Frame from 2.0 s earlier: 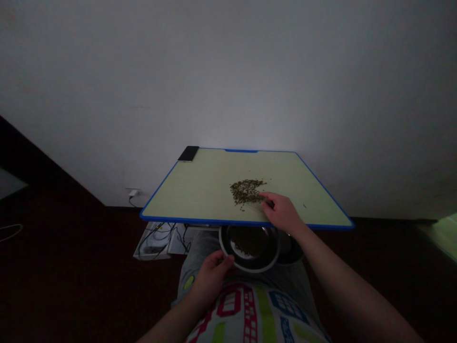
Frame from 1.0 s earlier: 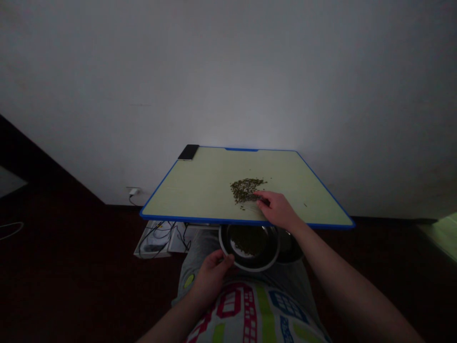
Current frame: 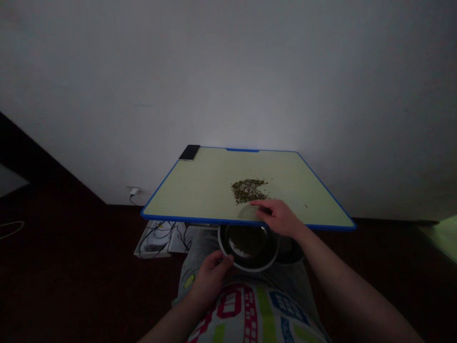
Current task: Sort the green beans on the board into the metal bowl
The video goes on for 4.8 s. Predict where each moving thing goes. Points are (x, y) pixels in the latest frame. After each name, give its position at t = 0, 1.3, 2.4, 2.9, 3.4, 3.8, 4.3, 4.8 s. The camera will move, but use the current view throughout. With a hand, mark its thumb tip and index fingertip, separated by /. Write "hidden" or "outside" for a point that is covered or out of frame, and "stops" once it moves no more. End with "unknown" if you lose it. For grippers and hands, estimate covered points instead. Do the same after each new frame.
metal bowl of green beans: (248, 244) (248, 244) (247, 245) (228, 240) (222, 234) (224, 236) stops
clear plastic scraper: (248, 212) (242, 198) (242, 218) (262, 210) (262, 210) (265, 209) (287, 186) (284, 199)
left hand: (237, 255)/(238, 257) (236, 255)/(237, 259) (235, 255)/(235, 258) (215, 251)/(215, 253) (212, 243)/(213, 241) (208, 245)/(207, 243) (248, 258)/(244, 255) unknown
right hand: (257, 211)/(248, 204) (250, 201)/(242, 192) (249, 216)/(238, 212) (268, 210)/(261, 203) (269, 211)/(262, 203) (271, 209)/(265, 203) (292, 189)/(291, 181) (293, 201)/(288, 195)

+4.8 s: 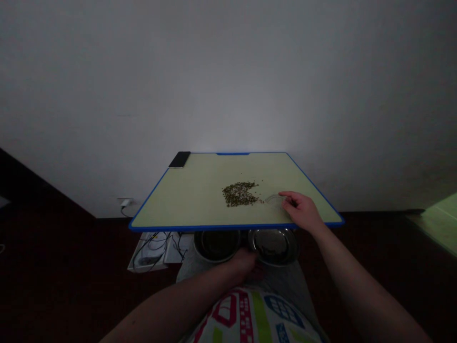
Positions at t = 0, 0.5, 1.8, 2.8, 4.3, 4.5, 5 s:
metal bowl of white grains: (269, 248) (269, 249) (264, 252) (263, 251) (260, 251) stops
right hand: (283, 201)/(278, 195) (281, 201)/(276, 195) (280, 200)/(275, 193) (278, 199)/(274, 192) (274, 197)/(269, 191) stops

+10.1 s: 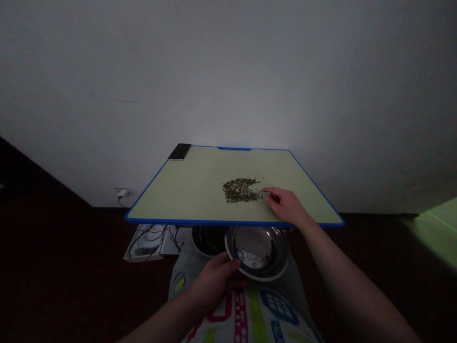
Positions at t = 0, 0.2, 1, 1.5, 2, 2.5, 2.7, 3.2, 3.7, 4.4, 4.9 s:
right hand: (267, 198)/(261, 191) (267, 199)/(261, 192) (265, 198)/(259, 191) (265, 198)/(258, 192) (263, 199)/(256, 191) (263, 198)/(256, 191) (262, 198)/(255, 191) stops

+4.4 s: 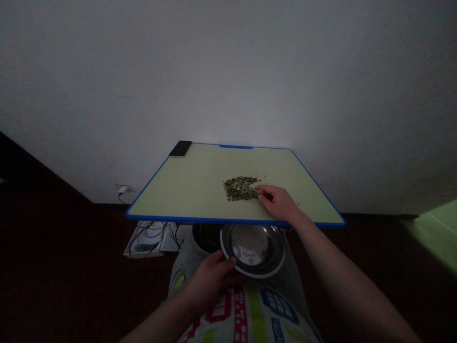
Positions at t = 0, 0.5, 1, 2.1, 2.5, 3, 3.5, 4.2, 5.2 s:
clear plastic scraper: (253, 193) (254, 193) (252, 193) (252, 193) (249, 194) (248, 193) (248, 194) (248, 194) (244, 195)
right hand: (260, 196)/(254, 189) (260, 195)/(254, 188) (259, 197)/(252, 189) (259, 196)/(251, 188) (257, 196)/(250, 188) (255, 196)/(247, 188) (255, 197)/(247, 189) (255, 197)/(247, 190) (251, 197)/(243, 190)

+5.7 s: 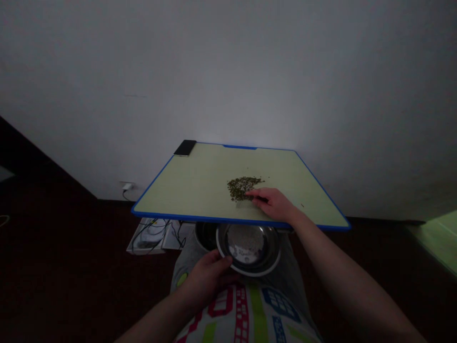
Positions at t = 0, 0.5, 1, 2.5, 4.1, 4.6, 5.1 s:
metal bowl of white grains: (248, 245) (249, 245) (248, 245) (246, 246) hidden hidden (279, 239)
clear plastic scraper: (245, 200) (281, 197) (269, 201) (240, 214) (287, 198) (284, 194) (282, 194)
right hand: (254, 200)/(244, 195) (290, 200)/(283, 193) (277, 204)/(271, 196) (249, 214)/(240, 207) (295, 200)/(291, 194) (292, 196)/(288, 190) (290, 195)/(284, 189)

